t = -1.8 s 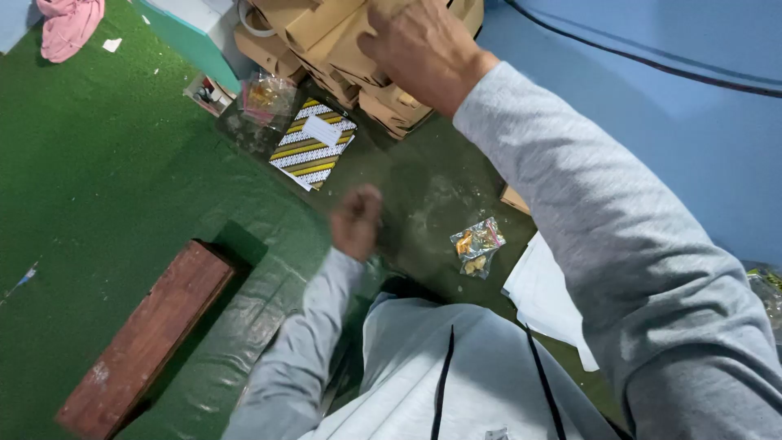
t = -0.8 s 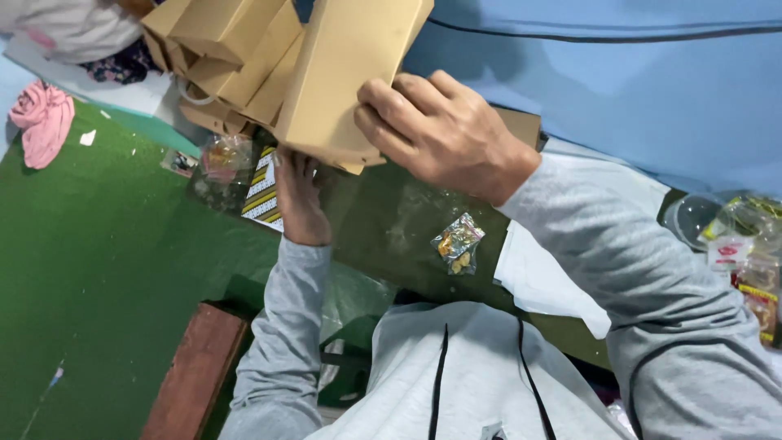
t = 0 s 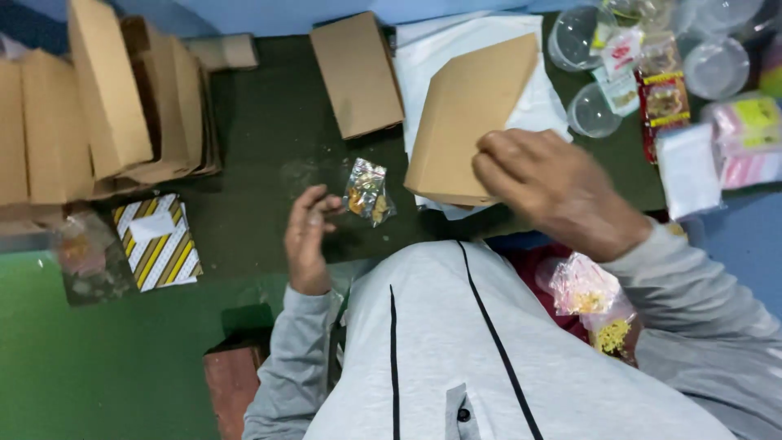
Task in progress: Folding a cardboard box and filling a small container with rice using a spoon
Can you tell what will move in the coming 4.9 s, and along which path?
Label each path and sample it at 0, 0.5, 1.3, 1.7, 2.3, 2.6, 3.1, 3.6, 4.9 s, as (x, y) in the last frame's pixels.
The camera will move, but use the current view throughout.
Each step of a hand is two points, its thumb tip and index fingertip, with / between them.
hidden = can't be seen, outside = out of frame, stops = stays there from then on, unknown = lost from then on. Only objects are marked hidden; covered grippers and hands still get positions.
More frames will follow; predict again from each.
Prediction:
brown cardboard clamshell box: (470, 120) (448, 155) (434, 158) (430, 161) (431, 148) (423, 123) (419, 127) stops
left hand: (316, 213)/(320, 188) (404, 187)/(402, 170) (412, 188)/(399, 178) (384, 191)/(381, 180) (407, 186)/(372, 168) (379, 151)/(361, 146) (372, 161)/(366, 168) (338, 156)/(348, 159) (366, 193)/(342, 175)
right hand: (499, 174)/(476, 156) (448, 204)/(429, 183) (451, 203)/(449, 179) (478, 174)/(502, 137) (489, 158)/(490, 143) (481, 138)/(481, 124) (480, 134)/(483, 127) (475, 134)/(481, 126) (483, 141)/(483, 147)

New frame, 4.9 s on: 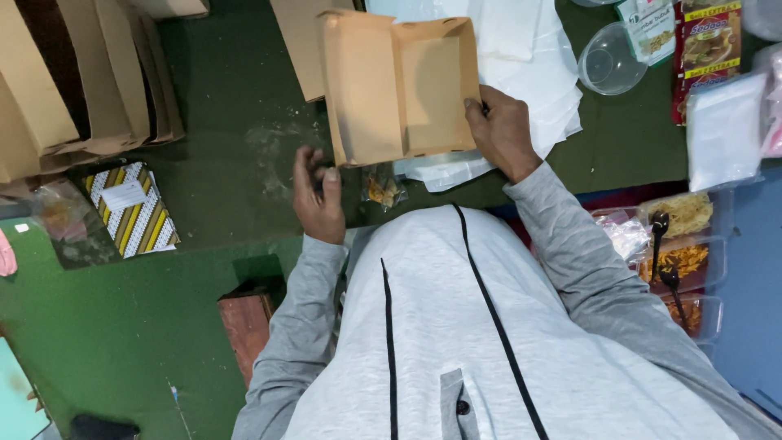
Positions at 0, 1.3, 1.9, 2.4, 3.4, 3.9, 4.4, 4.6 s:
brown cardboard clamshell box: (401, 89) (389, 100) stops
white square wrapped packet: (506, 29) (504, 25) (501, 30) (511, 40) (420, 78) (423, 77) stops
left hand: (329, 169)/(305, 146) (333, 152)/(326, 137) (331, 152)/(325, 142) (334, 153)/(333, 144) (337, 155)/(334, 148) stops
right hand: (472, 102)/(473, 108) (494, 42)/outside (494, 55)/outside (509, 54)/(531, 33) (409, 73)/(439, 51) (429, 104)/(435, 63) (422, 105)/(423, 74) (420, 102)/(421, 73)

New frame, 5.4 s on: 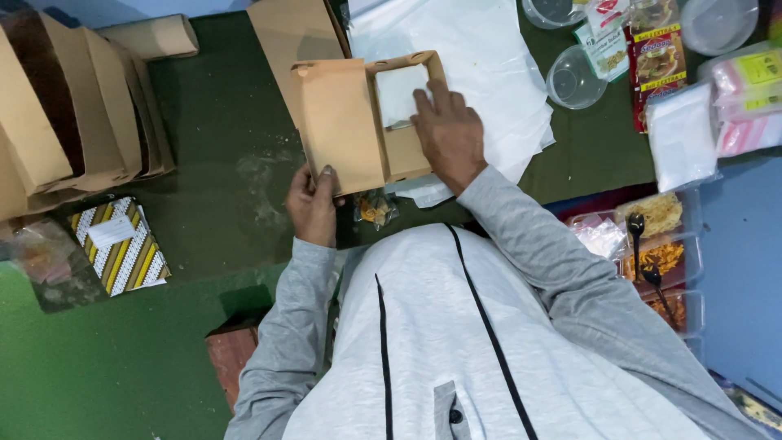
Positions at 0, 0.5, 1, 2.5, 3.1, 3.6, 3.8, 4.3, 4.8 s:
small zip bag of orange topping: (370, 210) (370, 210) (370, 210) (376, 203) (394, 167) (379, 161) (378, 160) (380, 167) (381, 158)
small zip bag of yellowish topping: (384, 214) (384, 214) (384, 214) (385, 209) (401, 175) (388, 163) (386, 164) (387, 169) (399, 151)
left hand: (329, 169)/(321, 162) (323, 168)/(319, 164) (324, 164)/(319, 160) (326, 159)/(317, 154) (329, 178)/(341, 172) (361, 158)/(353, 149) (363, 166)/(360, 159) (364, 166)/(362, 162) (364, 160)/(362, 161)
right hand: (415, 114)/(417, 91) (447, 113)/(451, 97) (427, 170)/(427, 161) (397, 202)/(392, 192) (415, 172)/(411, 168) (402, 170)/(399, 171) (398, 169)/(394, 170) (403, 165)/(400, 164) (414, 157)/(411, 157)

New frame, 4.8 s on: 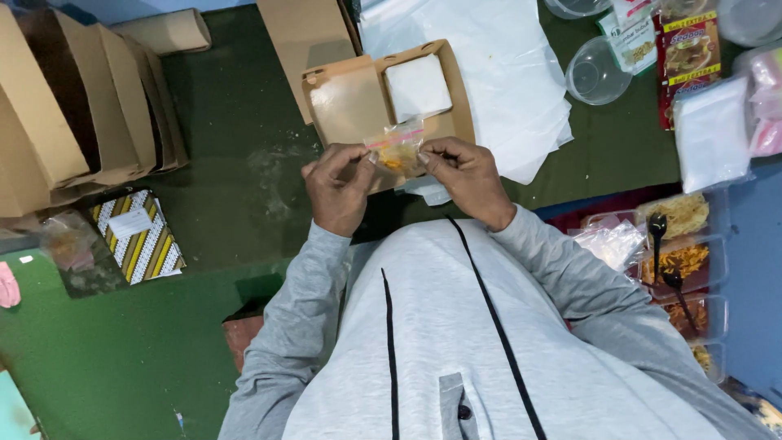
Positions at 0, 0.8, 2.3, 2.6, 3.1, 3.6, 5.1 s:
brown cardboard clamshell box: (387, 112) (387, 112) (387, 117) (386, 119) (386, 120) (387, 122) (405, 112)
small zip bag of orange topping: (390, 154) (391, 148) (415, 136) stops
small zip bag of yellowish topping: (408, 147) (436, 125) (436, 120) (442, 121) (440, 124) (442, 135) (442, 135)
left hand: (372, 156)/(370, 157) (376, 157)/(373, 162) (355, 162)/(307, 147) (350, 167)/(319, 161) (353, 171)/(341, 160) (345, 174)/(337, 157) (385, 181)/(374, 154)
right hand: (423, 153)/(420, 153) (451, 125)/(453, 120) (422, 141)/(424, 135) (429, 139)/(430, 142) (436, 135)/(439, 127) (467, 115)/(474, 98) (418, 179)/(423, 186)

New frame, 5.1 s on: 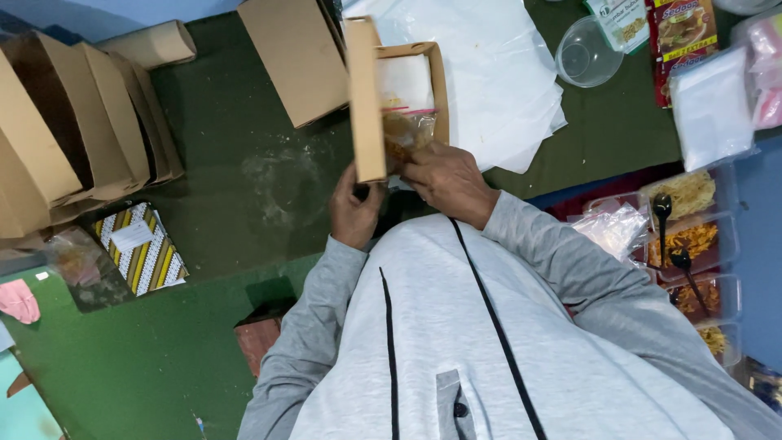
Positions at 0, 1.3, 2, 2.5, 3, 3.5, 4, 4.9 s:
left hand: (377, 178)/(364, 153) (383, 176)/(369, 153) (377, 176)/(366, 162) (375, 175)/(366, 151) (382, 174)/(377, 153) stops
right hand: (409, 174)/(415, 181) (428, 118)/(425, 105) (351, 33)/(344, 22) (390, 42)/(357, 27) (398, 49)/(392, 36) (444, 45)/(417, 27) (435, 54)/(430, 40) (436, 127)/(439, 107)

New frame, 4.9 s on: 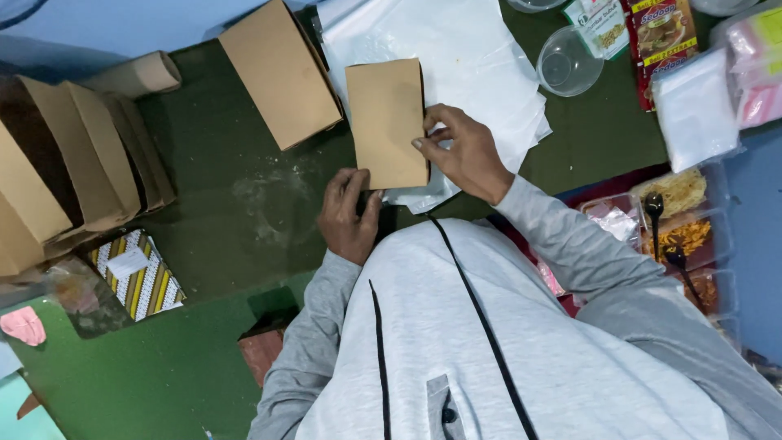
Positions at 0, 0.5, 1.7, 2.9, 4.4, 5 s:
brown cardboard clamshell box: (387, 123) (387, 123) (385, 126) (385, 125) (378, 117) (374, 137)
left hand: (380, 190)/(366, 173) (379, 190)/(367, 172) (415, 188)/(403, 172) (406, 187)/(392, 174) (372, 155)/(345, 130) (370, 156)/(342, 124)
right hand: (421, 140)/(423, 120) (432, 161)/(426, 147) (423, 187)/(413, 178) (407, 154)/(410, 124) (407, 136)/(418, 98) (405, 143)/(410, 97)

